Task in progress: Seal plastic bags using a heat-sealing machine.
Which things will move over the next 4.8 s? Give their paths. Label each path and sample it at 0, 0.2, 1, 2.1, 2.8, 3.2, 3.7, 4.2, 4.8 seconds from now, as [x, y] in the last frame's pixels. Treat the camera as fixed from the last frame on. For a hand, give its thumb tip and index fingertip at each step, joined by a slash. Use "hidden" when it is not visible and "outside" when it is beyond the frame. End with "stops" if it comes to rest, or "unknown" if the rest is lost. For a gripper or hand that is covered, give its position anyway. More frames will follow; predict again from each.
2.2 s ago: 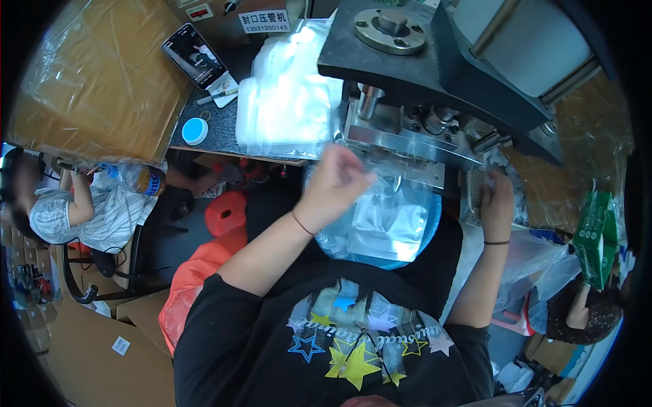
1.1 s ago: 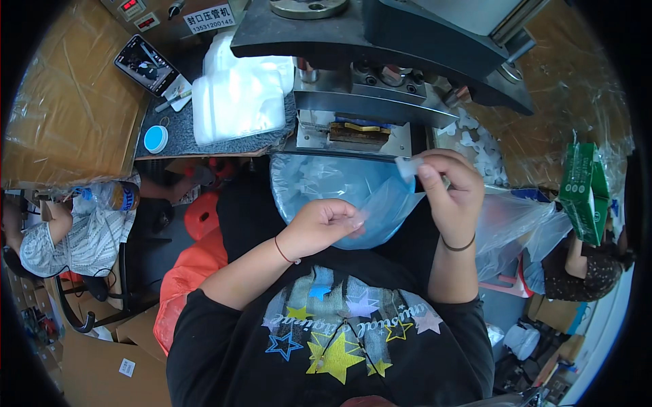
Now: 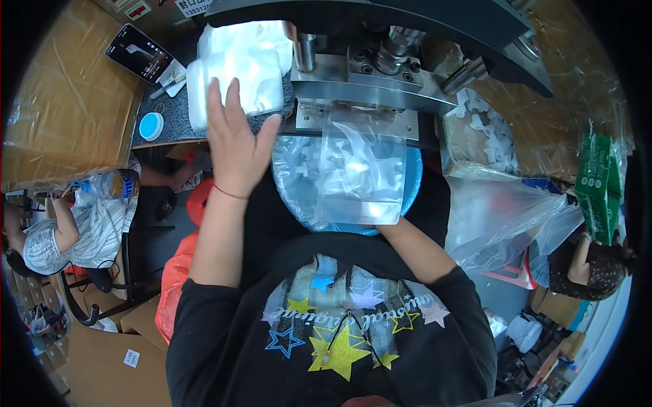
clear plastic pouch: hidden [248, 114] [381, 206] [357, 169] hidden hidden hidden hidden hidden
clear plastic pouch: hidden hidden hidden hidden [355, 168] [382, 206] [375, 195] [360, 163] hidden
white plastic spout: hidden hidden hidden hidden [377, 145] [408, 164] [393, 144] hidden hidden
white plastic spout: hidden hidden hidden hidden hidden hidden hidden [467, 120] [384, 131]
left hand: [276, 121]/[246, 93] [263, 149]/[260, 122] [356, 205]/[361, 208] [317, 133]/[296, 112] [332, 179]/[334, 177] [373, 203]/[382, 210] [368, 201]/[377, 198] [276, 112]/[252, 88] [333, 184]/[335, 185]
right hand: [340, 196]/[333, 165] [332, 181]/[335, 142] [416, 162]/[417, 151] [476, 136]/[475, 116] [383, 150]/[382, 141] [413, 158]/[413, 158] [458, 125]/[457, 118] [470, 131]/[475, 120] [388, 141]/[386, 134]

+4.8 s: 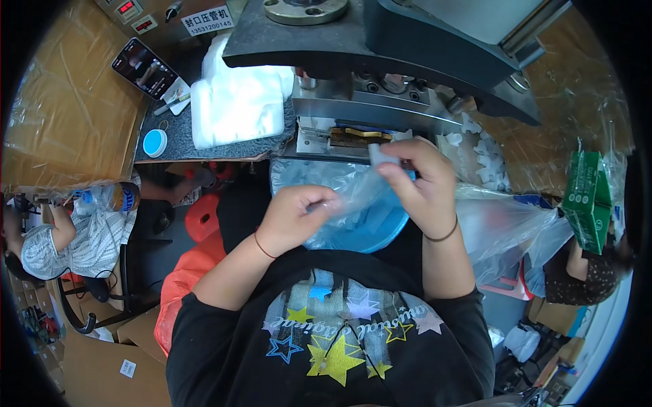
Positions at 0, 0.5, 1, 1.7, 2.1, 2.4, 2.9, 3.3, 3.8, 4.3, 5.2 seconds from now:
clear plastic pouch: [359, 191] [387, 229] [388, 228] [360, 192] [359, 188] [359, 188] hidden hidden hidden hidden hidden
clear plastic pouch: hidden hidden hidden hidden [250, 123] [344, 186] [377, 225] [360, 188] [360, 189] hidden hidden
clear plastic pouch: hidden hidden hidden hidden hidden hidden hidden hidden [292, 152] [372, 202] [358, 190]
white plastic spout: [381, 157] [409, 182] [408, 193] hidden hidden hidden hidden hidden hidden hidden hidden
white plastic spout: hidden hidden hidden hidden hidden hidden hidden hidden [456, 155] [395, 178] [381, 155]
left hand: [332, 205]/[334, 206] [374, 238]/[380, 238] [375, 242]/[382, 243] [349, 183]/[351, 174] [272, 161]/[263, 132] [312, 194]/[315, 192] [368, 227]/[377, 225] [335, 168]/[335, 155] [269, 172]/[275, 164] [358, 219]/[363, 224] [348, 188]/[356, 183]
right hand: [384, 166]/[382, 160] [411, 187]/[408, 179] [412, 189]/[410, 188] [450, 154]/[452, 146] [456, 164]/[462, 155] [388, 181]/[387, 172] [427, 169]/[425, 161] [449, 152]/[449, 138] [455, 157]/[463, 144] [403, 180]/[403, 175] [448, 142]/[451, 130]

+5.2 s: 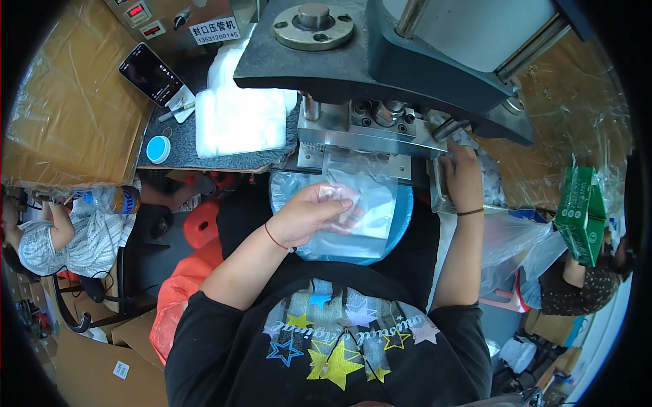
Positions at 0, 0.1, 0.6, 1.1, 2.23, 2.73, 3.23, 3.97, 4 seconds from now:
clear plastic pouch: [357, 203] [355, 205] [362, 212] [348, 234] [330, 206] stops
white plastic spout: [381, 171] [379, 169] [374, 159] [385, 203] hidden hidden hidden hidden hidden
large clear plastic sack: [509, 246] [509, 246] [509, 246] [509, 246] [472, 257] [467, 251] [468, 248] [488, 240] [488, 237]
left hand: [347, 202]/[355, 197] [345, 198]/[354, 197] [344, 220]/[353, 218] [349, 251]/[358, 248] [257, 172]/[248, 139] [259, 173]/[252, 140] [257, 174]/[252, 141] [262, 177]/[264, 152] [260, 176]/[264, 154]
right hand: [446, 158]/[449, 146] [448, 159]/[450, 146] [465, 176]/[465, 170] [417, 243]/[408, 223] [528, 273]/[530, 269] [516, 230]/[521, 217] [494, 239]/[503, 230] [459, 244]/[457, 244] [459, 246]/[458, 246]

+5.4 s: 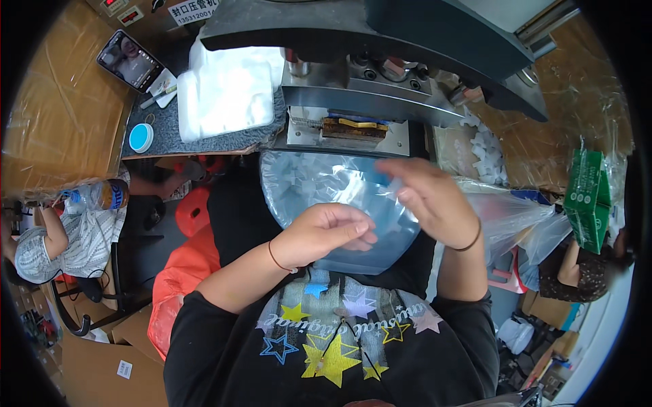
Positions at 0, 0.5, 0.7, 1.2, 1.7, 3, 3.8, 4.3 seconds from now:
clear plastic pouch: [369, 219] [353, 184] [353, 178] [353, 178] hidden hidden hidden hidden
clear plastic pouch: hidden hidden hidden [348, 185] [380, 221] [371, 142] hidden hidden
white plastic spout: hidden hidden hidden [387, 175] [403, 181] hidden hidden hidden
left hand: [363, 225]/[371, 229] [344, 161]/[347, 157] [268, 124]/[248, 103] [307, 190]/[308, 186] [368, 229]/[377, 230] [306, 190]/[309, 187] [343, 177]/[350, 171] [257, 157]/[259, 137]
right hand: [396, 187]/[386, 173] [459, 149]/[461, 139] [467, 146]/[468, 136] [394, 174]/[393, 169] [405, 178]/[407, 176] [398, 180]/[399, 167] [457, 163]/[459, 150] [460, 161]/[469, 152]

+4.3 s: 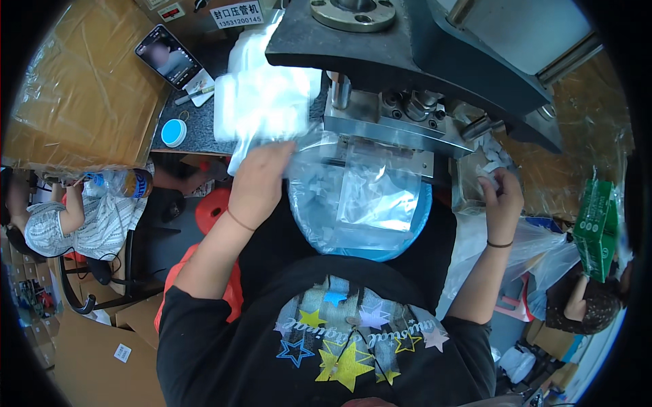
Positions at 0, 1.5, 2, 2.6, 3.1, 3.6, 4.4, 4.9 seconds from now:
clear plastic pouch: [290, 144] [377, 197] hidden hidden hidden hidden hidden hidden
clear plastic pouch: hidden [275, 126] [378, 209] [379, 196] [372, 199] hidden hidden hidden
clear plastic pouch: hidden hidden hidden hidden [280, 145] [366, 201] [382, 209] [375, 199]
left hand: [288, 165]/[292, 146] [289, 157]/[289, 130] [361, 215]/[363, 220] [374, 191]/[378, 181] [280, 163]/[284, 139] [344, 204]/[346, 207] [373, 214]/[380, 206] [289, 143]/[278, 112]
right hand: [480, 186]/[488, 178] [482, 178]/[486, 171] [410, 179]/[415, 179] [483, 186]/[489, 178] [481, 171]/[487, 157] [480, 183]/[486, 167] [476, 180]/[478, 162] [475, 174]/[479, 162]

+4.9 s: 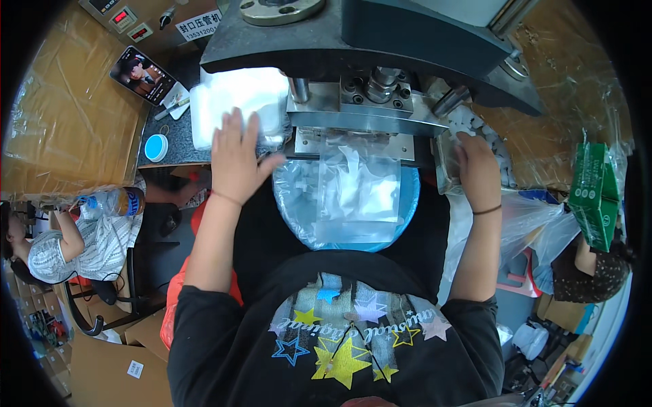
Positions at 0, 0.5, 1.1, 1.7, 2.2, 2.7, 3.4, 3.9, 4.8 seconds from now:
clear plastic pouch: [244, 114] [363, 189] [388, 228] [363, 181] [357, 187] hidden hidden hidden hidden
clear plastic pouch: hidden hidden hidden hidden [249, 122] [362, 193] [360, 191] [359, 188] hidden
clear plastic pouch: hidden hidden hidden hidden hidden hidden hidden [271, 140] [391, 226]
white plastic spout: hidden [397, 161] [407, 189] [366, 132] hidden hidden hidden hidden hidden
white plastic spout: hidden hidden hidden hidden hidden hidden hidden [443, 167] [412, 191]
left hand: [267, 143]/[251, 113] [333, 200]/[336, 200] [377, 227]/[383, 233] [354, 189]/[358, 184] [269, 159]/[255, 124] [340, 207]/[342, 210] [349, 182]/[355, 172] [265, 165]/[263, 151] [375, 226]/[384, 232]
right hand: [461, 152]/[464, 139] [390, 171]/[398, 158] [412, 175]/[412, 176] [456, 151]/[456, 137] [458, 149]/[458, 134] [397, 173]/[398, 159] [460, 151]/[462, 139] [445, 163]/[446, 156] [420, 192]/[413, 183]

